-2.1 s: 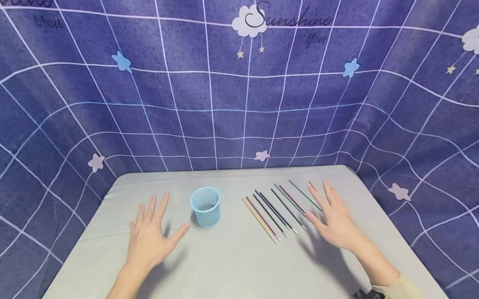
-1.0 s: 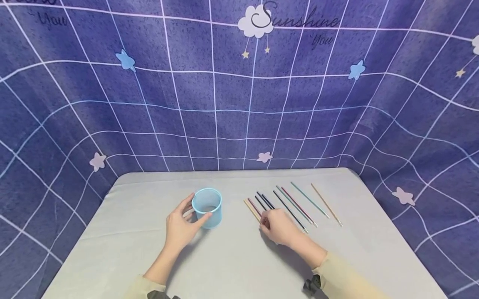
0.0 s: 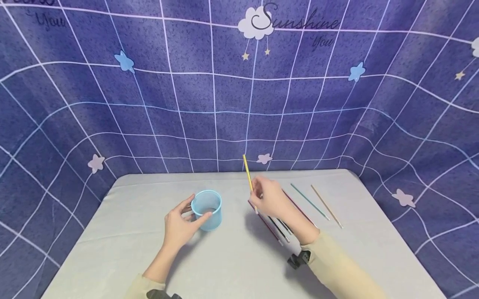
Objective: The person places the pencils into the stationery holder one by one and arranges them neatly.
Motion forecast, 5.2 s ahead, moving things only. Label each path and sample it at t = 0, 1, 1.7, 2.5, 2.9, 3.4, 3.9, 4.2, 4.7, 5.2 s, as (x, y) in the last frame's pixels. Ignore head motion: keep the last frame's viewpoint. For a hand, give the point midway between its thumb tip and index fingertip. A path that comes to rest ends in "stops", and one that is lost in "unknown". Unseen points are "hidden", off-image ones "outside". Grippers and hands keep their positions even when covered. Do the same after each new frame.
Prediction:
yellow pencil: (251, 184) (202, 187) (196, 196) stops
red pencil: (265, 223) (265, 223) (265, 223) (265, 223) (265, 223) (265, 223) (264, 222) (264, 222) (259, 195) (237, 170)
right hand: (248, 192) (200, 193) (196, 201) (217, 181) (245, 189) (256, 211) (258, 221) (258, 221) (256, 197) (235, 174)

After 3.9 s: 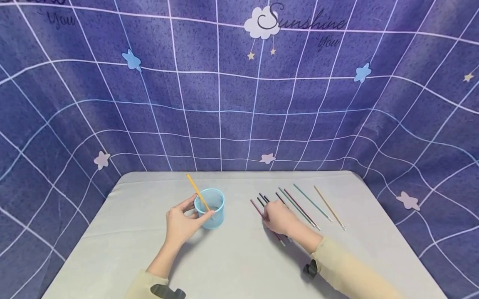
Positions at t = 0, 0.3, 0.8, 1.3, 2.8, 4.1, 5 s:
red pencil: (267, 222) (267, 221) (262, 194) (241, 169) (206, 194) (202, 195) (202, 195)
right hand: (260, 220) (261, 220) (259, 196) (239, 174) (202, 193) (246, 181) (263, 206)

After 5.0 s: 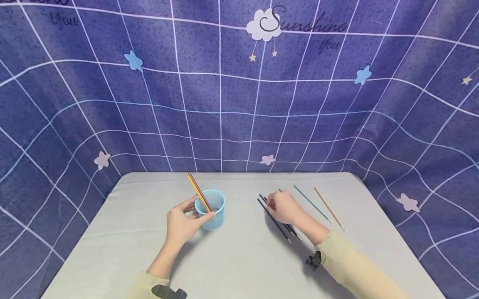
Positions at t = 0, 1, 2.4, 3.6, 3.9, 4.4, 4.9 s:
black pencil: (275, 220) (272, 219) (216, 179) (204, 195) stops
right hand: (263, 207) (265, 215) (213, 181) (209, 181) (232, 175) (261, 191) (269, 210)

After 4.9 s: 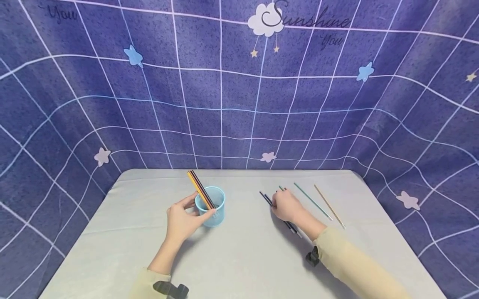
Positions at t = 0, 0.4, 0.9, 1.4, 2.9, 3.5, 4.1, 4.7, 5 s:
dark blue pencil: (277, 212) (276, 213) (265, 185) (240, 160) (208, 193) stops
right hand: (269, 207) (270, 212) (260, 184) (236, 164) (205, 189) (206, 188) (248, 174) (268, 187) (272, 195)

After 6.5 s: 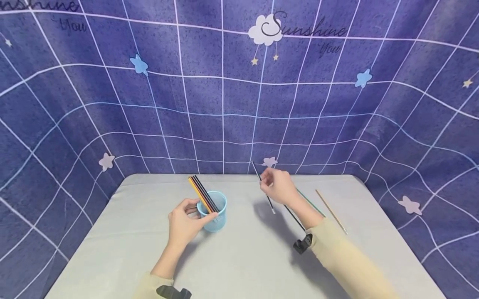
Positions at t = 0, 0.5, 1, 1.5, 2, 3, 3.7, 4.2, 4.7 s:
dark blue pencil: (263, 188) (233, 165) (218, 185) (214, 192) (212, 192) (209, 195) stops
dark navy pencil: (296, 217) (296, 217) (296, 217) (296, 217) (296, 217) (296, 217) (296, 217) (295, 215) (279, 191)
right hand: (257, 181) (229, 166) (214, 182) (209, 188) (208, 188) (256, 180) (283, 206) (286, 208) (271, 188)

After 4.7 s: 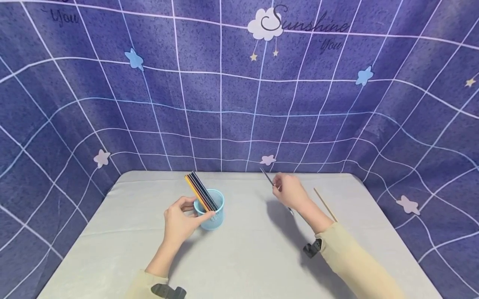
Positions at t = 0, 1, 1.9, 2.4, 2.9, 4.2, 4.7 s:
dark navy pencil: (277, 190) (214, 177) (205, 193) stops
right hand: (269, 187) (210, 177) (197, 194) (193, 194) (197, 192) (291, 201) (294, 208)

